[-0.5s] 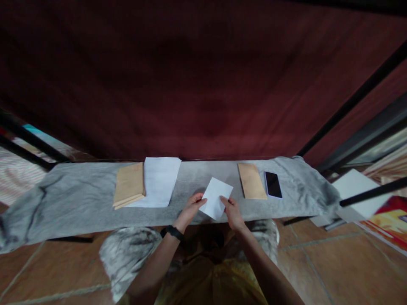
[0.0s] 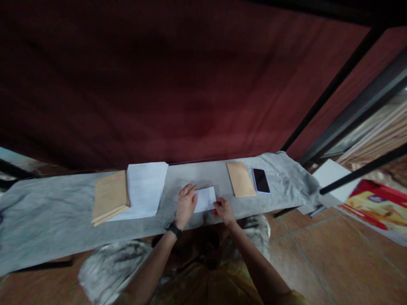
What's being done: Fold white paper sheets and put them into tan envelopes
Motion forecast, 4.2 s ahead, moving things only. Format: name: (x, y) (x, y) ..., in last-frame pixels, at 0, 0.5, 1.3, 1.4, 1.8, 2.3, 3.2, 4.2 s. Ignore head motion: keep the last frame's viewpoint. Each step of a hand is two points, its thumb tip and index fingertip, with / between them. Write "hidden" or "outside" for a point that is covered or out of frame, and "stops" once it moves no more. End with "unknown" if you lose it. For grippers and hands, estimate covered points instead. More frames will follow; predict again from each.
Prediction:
folded white paper sheet: (203, 200) (201, 200) (201, 200) (202, 200) (202, 199) (203, 202) (202, 201) (203, 183)
left hand: (195, 196)/(197, 188) (205, 210)/(203, 198) (209, 208)/(209, 197) (208, 209)/(206, 198) (203, 211)/(202, 199) (206, 211)/(202, 199) (203, 206)/(201, 195) (197, 190)/(200, 189)
right hand: (213, 202)/(213, 204) (214, 204)/(211, 199) (213, 207)/(209, 196) (213, 207)/(210, 196) (205, 207)/(200, 199) (213, 206)/(213, 193) (212, 212)/(210, 200) (225, 198)/(227, 187)

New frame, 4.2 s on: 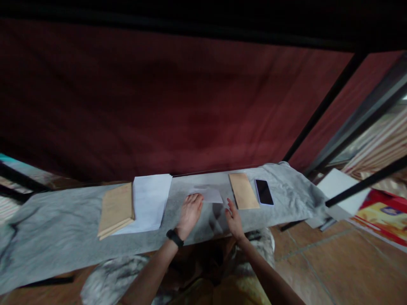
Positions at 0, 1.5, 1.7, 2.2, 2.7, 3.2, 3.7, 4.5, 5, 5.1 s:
folded white paper sheet: (206, 196) (204, 215) stops
left hand: (200, 203)/(204, 202) (198, 221)/(194, 209) (209, 221)/(208, 209) (202, 224)/(197, 211) (219, 222)/(217, 210) (201, 221)/(198, 209) (190, 230)/(200, 221) (194, 220)/(189, 210) (193, 224)/(195, 212) (195, 223)/(198, 213)
right hand: (228, 211)/(230, 199) (215, 219)/(215, 207) (215, 219)/(215, 207) (213, 225)/(212, 212) (219, 228)/(215, 217) (217, 229)/(216, 215) (217, 229)/(216, 216) (217, 218)/(215, 222) (218, 217)/(219, 212) (219, 217)/(219, 211)

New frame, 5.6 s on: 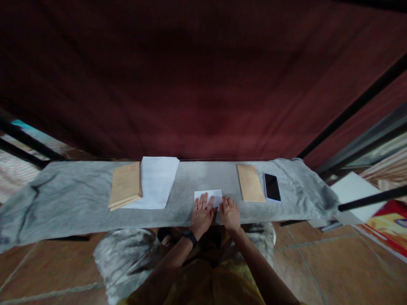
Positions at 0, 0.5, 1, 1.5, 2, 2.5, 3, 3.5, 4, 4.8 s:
left hand: (212, 209)/(213, 197) (211, 206)/(213, 194) (206, 205)/(203, 193) (209, 206)/(204, 193) (212, 209)/(205, 193) (202, 207)/(198, 194) (199, 197)/(202, 191) (199, 193)/(198, 195) (202, 201)/(199, 195) (215, 206)/(212, 196)
right hand: (222, 205)/(221, 197) (216, 206)/(215, 195) (215, 204)/(215, 193) (214, 204)/(216, 192) (219, 208)/(221, 195) (219, 208)/(221, 196) (219, 206)/(220, 195) (213, 216)/(211, 200) (218, 199)/(215, 197) (224, 204)/(222, 197)

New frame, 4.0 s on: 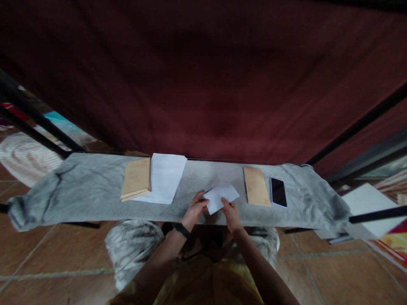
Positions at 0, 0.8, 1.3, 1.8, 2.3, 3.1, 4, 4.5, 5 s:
folded white paper sheet: (221, 197) (214, 199) (215, 198) (214, 200) (215, 201) (215, 204) (207, 205) (200, 198) (208, 213)
left hand: (208, 200)/(205, 193) (220, 206)/(218, 196) (213, 206)/(212, 194) (203, 202)/(201, 194) (205, 198)/(206, 196) (207, 201)/(206, 204) (195, 196)/(200, 202) (202, 201)/(206, 193) (206, 204)/(205, 194)
right hand: (223, 198)/(220, 197) (229, 205)/(226, 198) (219, 203)/(220, 192) (223, 203)/(226, 192) (223, 203)/(226, 193) (229, 202)/(228, 202) (220, 203)/(222, 202) (213, 198)/(210, 194) (220, 204)/(218, 202)

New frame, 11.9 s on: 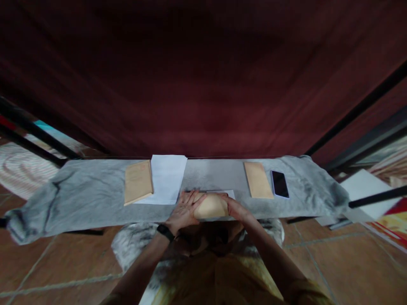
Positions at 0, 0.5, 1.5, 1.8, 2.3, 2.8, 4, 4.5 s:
tan envelope: (203, 206) (186, 206) (183, 210) (184, 210) (189, 209) (203, 206) (206, 204) (215, 184)
left hand: (201, 221)/(205, 197) (184, 218)/(188, 195) (181, 226)/(183, 199) (181, 226)/(185, 199) (187, 224)/(190, 198) (199, 220)/(202, 194) (201, 217)/(207, 193) (205, 203)/(197, 193)
right hand: (220, 196)/(216, 201) (234, 195)/(233, 195) (234, 195)/(233, 199) (233, 199)/(233, 201) (232, 198)/(232, 202) (223, 201)/(222, 207) (230, 202)/(228, 204) (231, 199)/(230, 196)

